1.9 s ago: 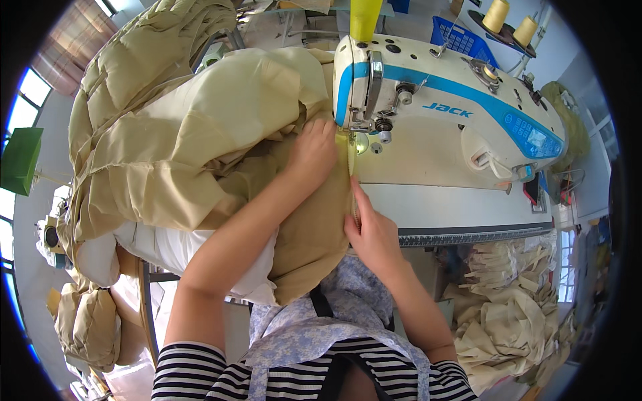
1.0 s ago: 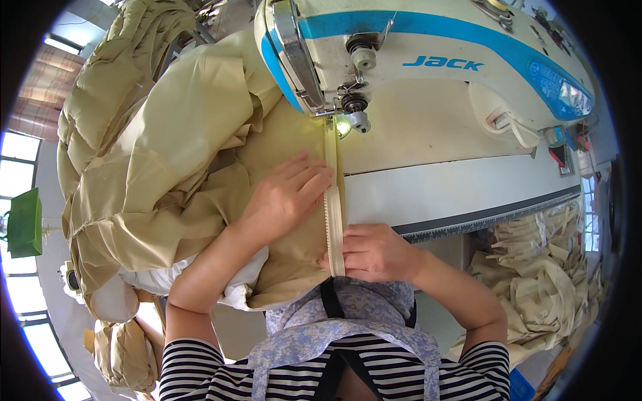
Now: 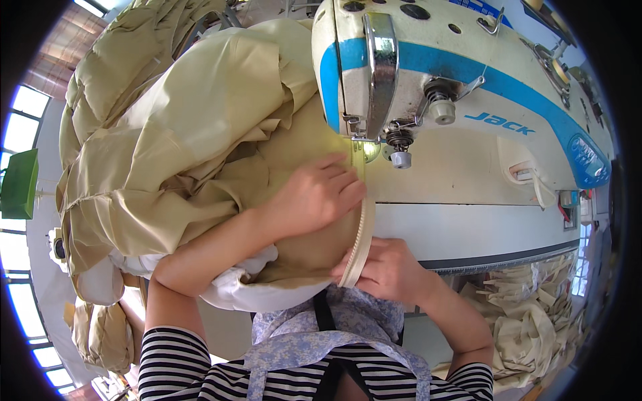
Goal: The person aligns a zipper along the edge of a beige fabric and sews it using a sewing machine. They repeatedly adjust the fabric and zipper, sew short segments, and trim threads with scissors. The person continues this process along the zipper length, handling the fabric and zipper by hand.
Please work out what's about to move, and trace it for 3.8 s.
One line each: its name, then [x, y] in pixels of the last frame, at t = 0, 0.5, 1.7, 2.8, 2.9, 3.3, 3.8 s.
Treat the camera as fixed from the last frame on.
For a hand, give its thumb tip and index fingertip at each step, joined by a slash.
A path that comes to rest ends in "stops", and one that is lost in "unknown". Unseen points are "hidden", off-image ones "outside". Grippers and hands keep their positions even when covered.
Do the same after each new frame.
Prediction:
beige fabric garment with white lining: [209, 162] [212, 175] [208, 162] [202, 192] [204, 189] [211, 194] [207, 198]
long beige zipper tape: [363, 226] [337, 263] [360, 228] [365, 304] [365, 304] [365, 304] [361, 273]
left hand: [343, 198]/[356, 184] [328, 237]/[344, 219] [343, 196]/[354, 185] [243, 215]/[245, 198] [229, 236]/[232, 220] [353, 294]/[372, 265] [293, 222]/[298, 182]
right hand: [342, 281]/[338, 273] [331, 321]/[323, 314] [323, 286]/[325, 273] [296, 325]/[279, 318] [298, 320]/[288, 301] [300, 329]/[292, 318] [345, 302]/[339, 294]

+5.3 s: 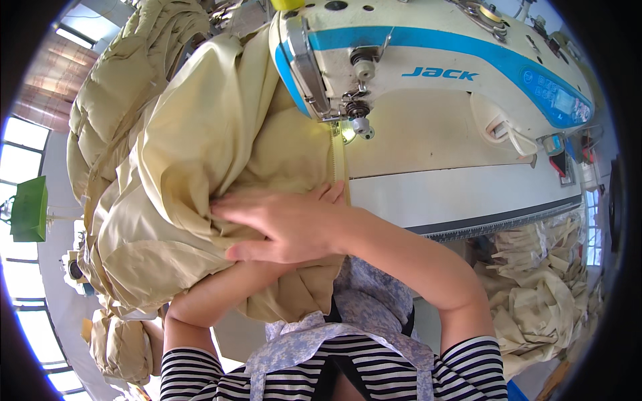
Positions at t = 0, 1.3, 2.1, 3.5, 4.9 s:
beige fabric garment with white lining: [211, 170] [207, 184] [213, 179] [210, 158] [214, 160]
long beige zipper tape: [339, 165] [320, 220] [342, 200] [332, 182] [340, 203]
left hand: [332, 215]/[343, 199] [308, 174]/[324, 163] [323, 194]/[336, 179] [326, 168]/[330, 157] [325, 187]/[335, 177]
right hand: [243, 244]/[227, 206] [332, 267]/[318, 259] [329, 273]/[318, 263] [339, 251]/[324, 244] [345, 259]/[335, 248]

